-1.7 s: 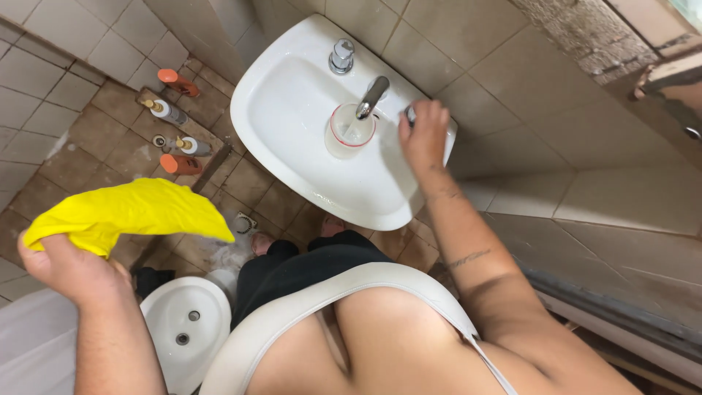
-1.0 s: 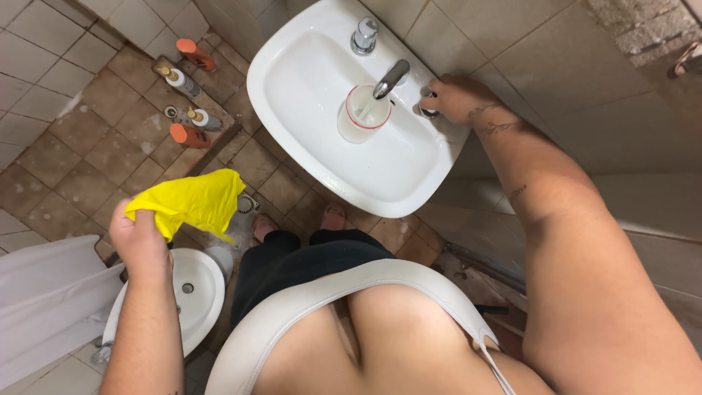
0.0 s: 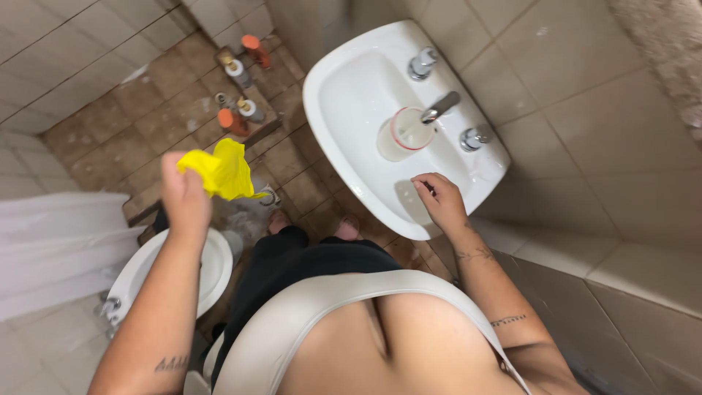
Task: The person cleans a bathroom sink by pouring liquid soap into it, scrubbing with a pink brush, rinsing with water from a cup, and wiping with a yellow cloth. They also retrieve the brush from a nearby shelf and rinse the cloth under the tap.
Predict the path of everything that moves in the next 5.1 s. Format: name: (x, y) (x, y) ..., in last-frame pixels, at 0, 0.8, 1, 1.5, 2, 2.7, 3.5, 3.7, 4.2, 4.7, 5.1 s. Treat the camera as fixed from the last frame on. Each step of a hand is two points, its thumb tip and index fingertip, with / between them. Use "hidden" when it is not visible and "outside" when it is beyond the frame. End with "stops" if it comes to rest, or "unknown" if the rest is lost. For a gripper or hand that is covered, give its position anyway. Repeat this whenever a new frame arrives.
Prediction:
yellow cloth: (223, 172) (259, 154) (243, 147) (243, 157) (215, 137) (222, 134) (249, 154) (251, 159) (244, 158) (217, 153) (166, 163)
translucent plastic cup with red ring: (405, 134) (405, 134) (405, 134) (405, 134) (405, 134) (405, 134) (401, 132) (397, 124) (429, 168) (501, 173) (495, 136)
left hand: (186, 169)/(189, 159) (188, 127)/(204, 117) (176, 118)/(208, 113) (182, 156)/(194, 134) (197, 121)/(241, 127) (215, 116)/(236, 122) (251, 147)/(248, 150) (253, 154)/(247, 156) (248, 154)/(242, 152) (220, 152)/(221, 143) (167, 161)/(170, 157)
right hand: (416, 183)/(413, 181) (314, 170)/(315, 168) (307, 162)/(306, 146) (300, 163)/(286, 141) (222, 198)/(217, 162) (381, 153)/(416, 147) (380, 153)/(425, 124) (378, 141)/(422, 117) (415, 183)/(457, 153) (482, 186)/(523, 148) (469, 146)/(525, 107)

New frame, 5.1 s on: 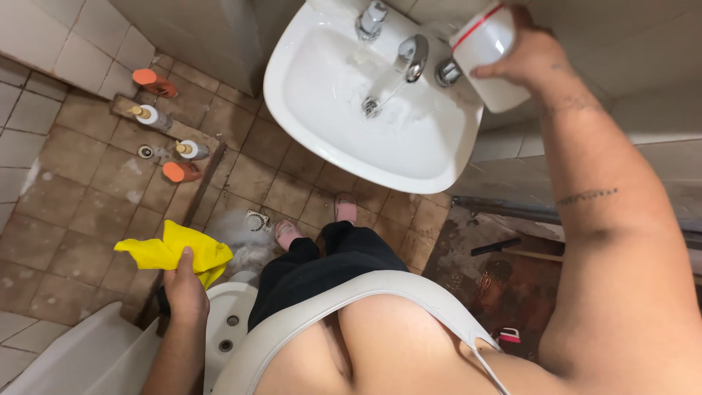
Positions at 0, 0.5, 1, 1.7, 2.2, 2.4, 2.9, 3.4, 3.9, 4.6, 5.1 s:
yellow cloth: (181, 251) (160, 282) (181, 283) (175, 271) (183, 263) (198, 256) (227, 289) (243, 340) (245, 338) (227, 335) (239, 328)
translucent plastic cup with red ring: (493, 57) (441, 35) (409, 63) (377, 90) (384, 99) stops
left hand: (183, 249)/(178, 243) (162, 283)/(160, 275) (184, 281)/(185, 276) (184, 272)/(181, 269) (193, 263)/(191, 260) (194, 252)/(195, 252) (229, 291)/(219, 292) (226, 359)/(228, 340) (225, 352)/(232, 341) (214, 349)/(217, 337) (243, 324)/(226, 333)
right hand: (474, 78)/(508, 16) (422, 55)/(456, 2) unknown

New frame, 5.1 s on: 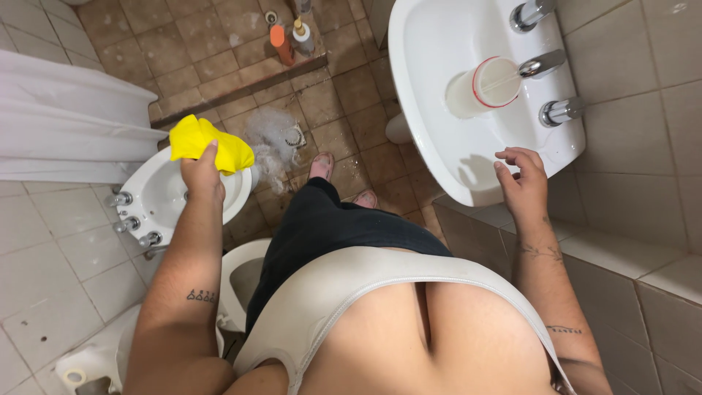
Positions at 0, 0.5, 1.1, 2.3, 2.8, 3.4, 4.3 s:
yellow cloth: (209, 145) (241, 104) (244, 28) outside outside outside (303, 5)
translucent plastic cup with red ring: (484, 87) (484, 87) (484, 87) (481, 81) (481, 71) (550, 117) (618, 68)
left hand: (214, 143)/(197, 141) (236, 93)/(226, 96) (246, 11)/(239, 19) outside outside outside outside
right hand: (499, 165)/(498, 156) (504, 166)/(504, 159) (460, 101)/(485, 89) (451, 98)/(515, 96) (458, 76)/(510, 73) (524, 124)/(587, 114) (584, 72)/(679, 36)

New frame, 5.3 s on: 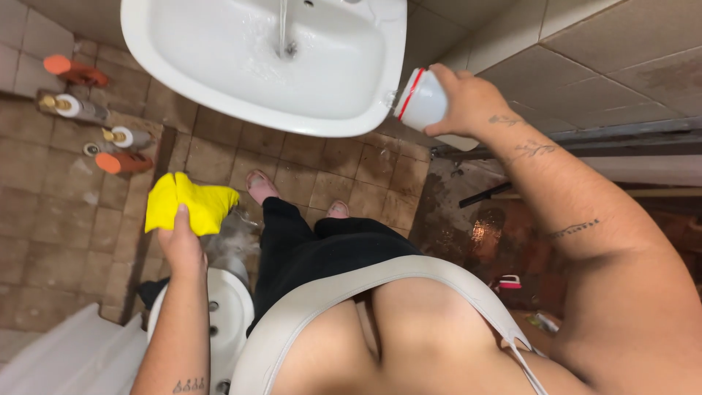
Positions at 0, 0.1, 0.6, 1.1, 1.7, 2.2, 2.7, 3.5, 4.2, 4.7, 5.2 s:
yellow cloth: (189, 203) (196, 201) (176, 210) (93, 192) (122, 153) (133, 155) (140, 171) (142, 154) (152, 110) (157, 139) (129, 177)
translucent plastic cup with red ring: (434, 108) (423, 119) (325, 61) (284, 32) (273, 20) (283, 27) (283, 28) (283, 28) (283, 28) (283, 28) (273, 23)
left hand: (180, 207)/(173, 198) (190, 205)/(182, 196) (163, 213)/(155, 206) (85, 188)/(77, 189) (110, 150)/(102, 147) (121, 151)/(111, 152) (129, 171)/(126, 168) (136, 147)/(129, 154) (144, 106)/(131, 111) (153, 131)/(142, 139) (126, 172)/(124, 178)
right hand: (426, 135)/(431, 65) (418, 148)/(418, 77) (312, 76)/(344, 27) (295, 61)/(315, 15) (299, 70)/(317, 26) (291, 54)/(303, 30) outside (353, 11)/outside (360, 88)/(358, 86) (295, 80)/(321, 34) (265, 55)/outside

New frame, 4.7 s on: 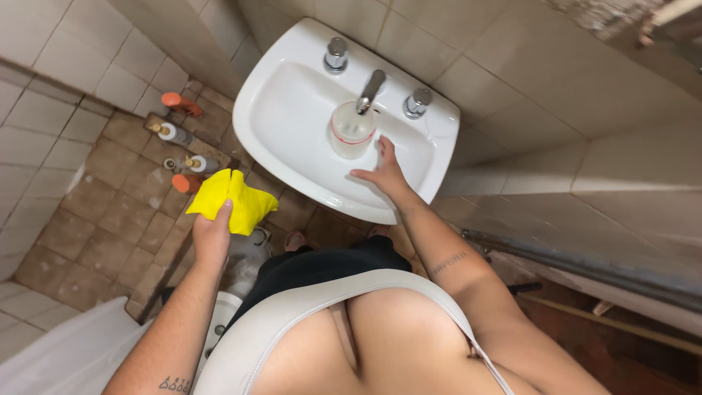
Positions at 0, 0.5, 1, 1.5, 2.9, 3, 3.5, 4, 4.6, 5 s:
yellow cloth: (231, 201) (200, 224) (171, 240) (149, 262) (204, 247) (202, 249) (201, 238) (189, 238) (176, 249) (166, 263)
translucent plastic cup with red ring: (351, 129) (345, 124) (298, 149) (278, 109) (335, 206) (328, 200) (412, 232) (355, 161) (345, 132) (348, 138)
left hand: (231, 197)/(220, 197) (200, 222)/(196, 223) (168, 241)/(169, 243) (143, 264)/(146, 262) (202, 247)/(197, 245) (200, 250)/(195, 248) (199, 240)/(194, 237) (185, 241)/(186, 236) (171, 251)/(174, 248) (165, 262)/(165, 260)
right hand: (350, 172)/(382, 138) (332, 145)/(362, 106) (300, 174)/(292, 117) (261, 121)/(289, 71) (329, 227)/(336, 172) (324, 223)/(331, 169) (394, 252)/(408, 200) (343, 155)/(379, 120) (347, 145)/(371, 144) (358, 150)/(377, 146)

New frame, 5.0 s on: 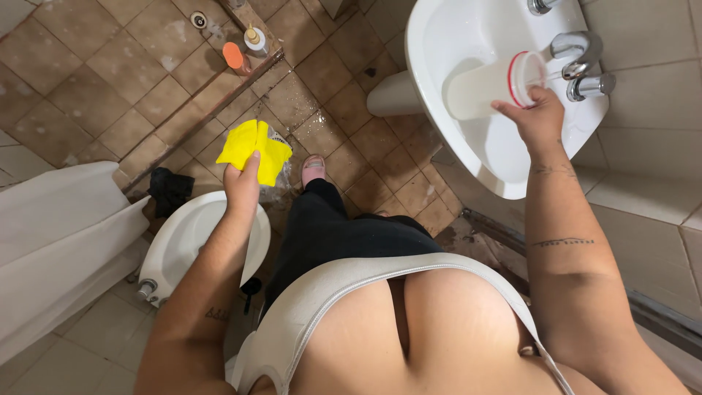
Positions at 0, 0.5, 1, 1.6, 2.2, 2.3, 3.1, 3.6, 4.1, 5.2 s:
yellow cloth: (254, 150) (252, 153) (260, 152) (324, 141) (366, 199) (360, 209) (320, 225) (302, 212) (296, 197) (253, 125)
translucent plastic cup with red ring: (496, 87) (503, 86) (509, 94) (664, 199) (576, 220) (577, 214) (512, 222) (457, 168) (459, 196) (488, 165)
left hand: (259, 150)/(249, 147) (257, 152)/(248, 149) (262, 155)/(257, 149) (324, 147)/(313, 138) (367, 205)/(354, 190) (363, 217)/(348, 203) (323, 226)/(307, 223) (307, 214)/(293, 211) (302, 198)/(290, 195) (250, 127)/(233, 134)
right hand: (498, 104)/(523, 109) (500, 104)/(526, 103) (507, 107)/(539, 118) (668, 224)/outside (552, 227)/(583, 187) (550, 225)/(583, 185) (501, 211)/(532, 193) (447, 171)/(452, 150) (446, 181)/(461, 159) (495, 198)/(521, 194)

